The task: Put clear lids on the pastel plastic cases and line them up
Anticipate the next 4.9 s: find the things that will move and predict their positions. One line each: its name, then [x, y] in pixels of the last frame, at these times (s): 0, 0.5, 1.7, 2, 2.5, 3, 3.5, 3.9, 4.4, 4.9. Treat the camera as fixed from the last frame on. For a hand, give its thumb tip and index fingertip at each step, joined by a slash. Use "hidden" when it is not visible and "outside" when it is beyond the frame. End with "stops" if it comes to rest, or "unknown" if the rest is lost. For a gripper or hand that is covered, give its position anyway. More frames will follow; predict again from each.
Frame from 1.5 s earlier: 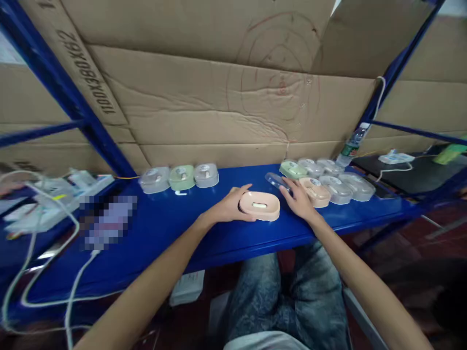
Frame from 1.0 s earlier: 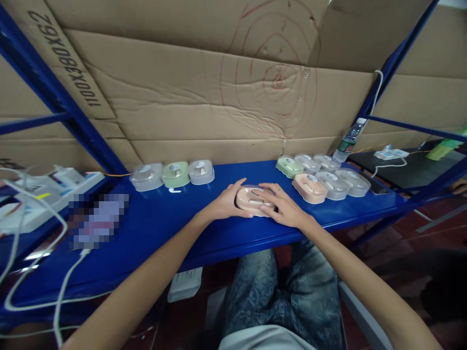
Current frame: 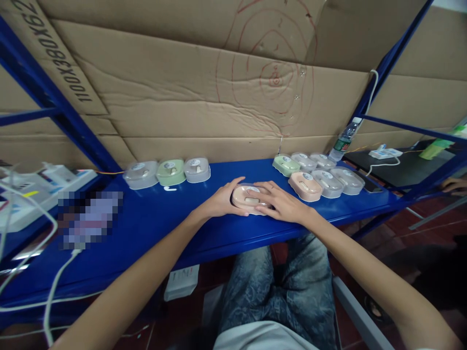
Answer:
pink plastic case: [250, 200] [250, 201] [262, 172] [265, 167] [266, 164] stops
clear lid of pink case: [250, 195] [250, 197] [262, 169] [265, 164] [266, 161] stops
grey plastic case: [197, 171] [197, 171] [197, 171] [197, 171] [199, 170] [230, 180] [239, 191] [243, 195] stops
clear lid of grey case: [197, 166] [197, 166] [197, 166] [197, 166] [199, 166] [231, 176] [240, 187] [247, 179] [254, 175] [254, 175]
left hand: [249, 215]/[247, 177] [249, 217]/[252, 181] [247, 202]/[242, 176] [229, 183]/[217, 165] [225, 183]/[216, 169] [232, 176]/[234, 168] [239, 205]/[238, 175] [240, 209]/[235, 172] [238, 216]/[241, 193] [241, 211]/[243, 180]
right hand: [257, 209]/[244, 195] [257, 213]/[248, 191] [262, 181]/[267, 166] [266, 174]/[273, 162] [264, 169]/[274, 156] [243, 182]/[247, 163] [242, 203]/[240, 181] [247, 187]/[249, 175] [252, 179]/[258, 173] [236, 210]/[234, 189]

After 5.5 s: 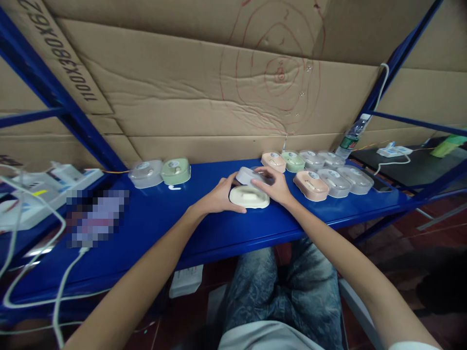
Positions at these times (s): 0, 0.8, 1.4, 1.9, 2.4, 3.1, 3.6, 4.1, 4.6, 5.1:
grey plastic case: [252, 178] [251, 179] [246, 194] [245, 195] [248, 197] stops
clear lid of grey case: [259, 174] [259, 174] [259, 174] [259, 174] [259, 174] [263, 170] [248, 193] stops
left hand: [246, 212]/[244, 173] [244, 211]/[245, 179] [244, 212]/[240, 173] [243, 212]/[242, 173] [245, 212]/[243, 175] [246, 211]/[243, 173] [244, 212]/[243, 175] [243, 213]/[247, 184] [244, 214]/[248, 187] [243, 214]/[243, 188]
right hand: [251, 181]/[254, 173] [252, 181]/[253, 174] [242, 205]/[241, 184] [243, 208]/[240, 188] [262, 175]/[258, 169] [263, 174]/[261, 163] [249, 206]/[239, 186] stops

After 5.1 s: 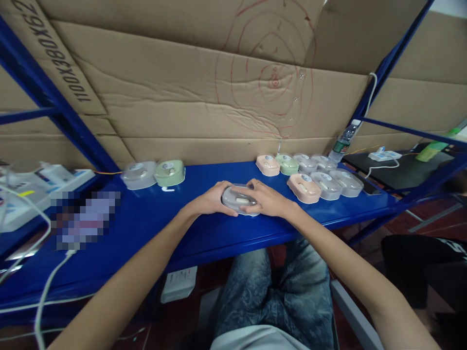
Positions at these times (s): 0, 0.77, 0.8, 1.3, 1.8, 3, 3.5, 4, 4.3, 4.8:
grey plastic case: [241, 201] [240, 201] [240, 201] [239, 200] [243, 200] [278, 183] stops
clear lid of grey case: [241, 197] [240, 196] [240, 196] [239, 196] [243, 196] [278, 179] stops
green plastic case: [170, 174] [170, 174] [170, 174] [170, 174] [170, 174] [185, 173] [231, 204] [237, 201] [233, 203] [226, 200]
clear lid of green case: [170, 169] [170, 169] [170, 169] [170, 169] [170, 169] [186, 169] [232, 198] [237, 196] [240, 184] [236, 175]
left hand: [236, 216]/[237, 190] [237, 215]/[236, 192] [237, 215]/[236, 192] [237, 215]/[236, 191] [238, 215]/[239, 191] [203, 178]/[195, 173] [234, 184]/[229, 186] [237, 212]/[238, 176] [228, 216]/[228, 176] [223, 215]/[228, 189]
right hand: [241, 210]/[231, 191] [241, 211]/[234, 189] [242, 211]/[234, 189] [241, 211]/[231, 191] [240, 210]/[239, 188] [267, 188]/[266, 172] [233, 214]/[231, 187] [238, 210]/[236, 185] [244, 191]/[241, 177] [239, 175]/[241, 168]

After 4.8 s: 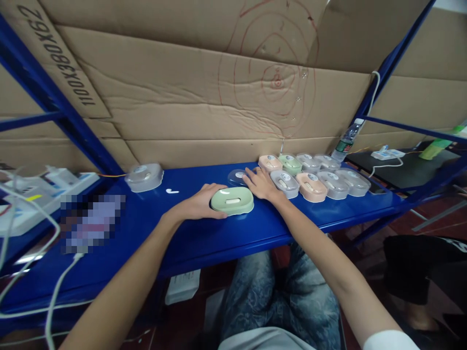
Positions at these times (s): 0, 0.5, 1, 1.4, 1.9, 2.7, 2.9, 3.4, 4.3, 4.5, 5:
green plastic case: [232, 201] [236, 200] [241, 180] [241, 180] [237, 198] [235, 201] [231, 203] [223, 199] [235, 200] [235, 199] [239, 197]
clear lid of green case: [240, 176] [242, 177] [242, 177] [242, 177] [242, 177] [242, 180] [243, 181] [244, 175] [236, 194] [235, 194] [239, 192]
left hand: [228, 217]/[232, 191] [235, 215]/[234, 182] [234, 218]/[232, 179] [233, 216]/[231, 180] [233, 215]/[230, 178] [231, 216]/[232, 186] [224, 218]/[229, 192] [220, 214]/[221, 189] [231, 211]/[230, 187] [231, 211]/[230, 187] [234, 209]/[234, 187]
right hand: [243, 176]/[244, 169] [235, 213]/[233, 191] [246, 181]/[242, 180] [250, 178]/[244, 179] [236, 206]/[236, 185] [249, 181]/[244, 183] [251, 187]/[246, 181] [247, 179]/[250, 169] [242, 207]/[233, 191] [241, 207]/[234, 192] [238, 207]/[240, 188]

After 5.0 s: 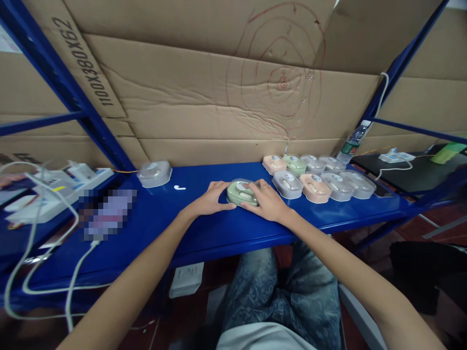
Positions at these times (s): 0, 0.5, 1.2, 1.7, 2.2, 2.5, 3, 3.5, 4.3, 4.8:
green plastic case: [243, 194] [246, 178] [253, 165] stops
clear lid of green case: [243, 190] [246, 175] [253, 162] stops
grey plastic case: [155, 175] [155, 175] [155, 175] [159, 171] [209, 175] [233, 198] [230, 199] [230, 203] [229, 201] [234, 180]
clear lid of grey case: [155, 170] [155, 170] [155, 170] [159, 166] [209, 172] [233, 192] [240, 178] stops
left hand: [238, 206]/[238, 185] [234, 196]/[230, 178] [217, 181]/[214, 174] [180, 164]/[155, 166] [209, 186]/[208, 165] [230, 213]/[235, 182] [230, 214]/[225, 175] [228, 219]/[231, 192] [229, 218]/[228, 184] [226, 219]/[227, 184]
right hand: [242, 205]/[244, 187] [242, 189]/[247, 173] [246, 172]/[255, 160] [240, 183]/[245, 166] [231, 196]/[238, 166] [233, 209]/[229, 180] [239, 181]/[242, 172] [245, 179]/[247, 176] [227, 210]/[228, 190] [244, 180]/[240, 179]

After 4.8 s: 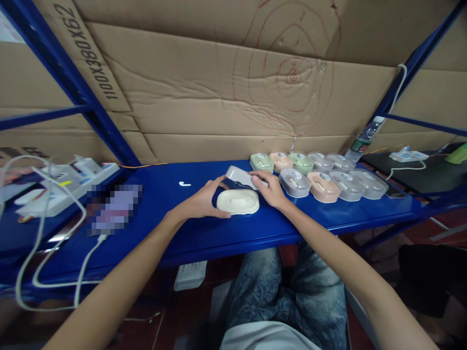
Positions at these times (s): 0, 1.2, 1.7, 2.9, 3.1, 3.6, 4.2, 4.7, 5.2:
grey plastic case: [243, 178] [234, 200] [236, 202] [237, 200] [237, 200] [246, 196] [270, 185] stops
clear lid of grey case: [245, 178] [245, 178] [247, 179] [237, 195] [237, 195] [246, 191] [270, 180] stops
left hand: [232, 217]/[233, 181] [230, 217]/[232, 181] [230, 218]/[234, 192] [230, 214]/[232, 181] [230, 214]/[232, 181] [232, 211]/[234, 181] [220, 186]/[218, 180] [207, 186]/[197, 183] unknown
right hand: [251, 178]/[247, 177] [234, 215]/[233, 191] [252, 186]/[251, 179] [239, 209]/[229, 191] [239, 209]/[228, 192] [243, 206]/[245, 186] [261, 190]/[267, 172] [271, 196]/[278, 173] [346, 183]/[351, 172]

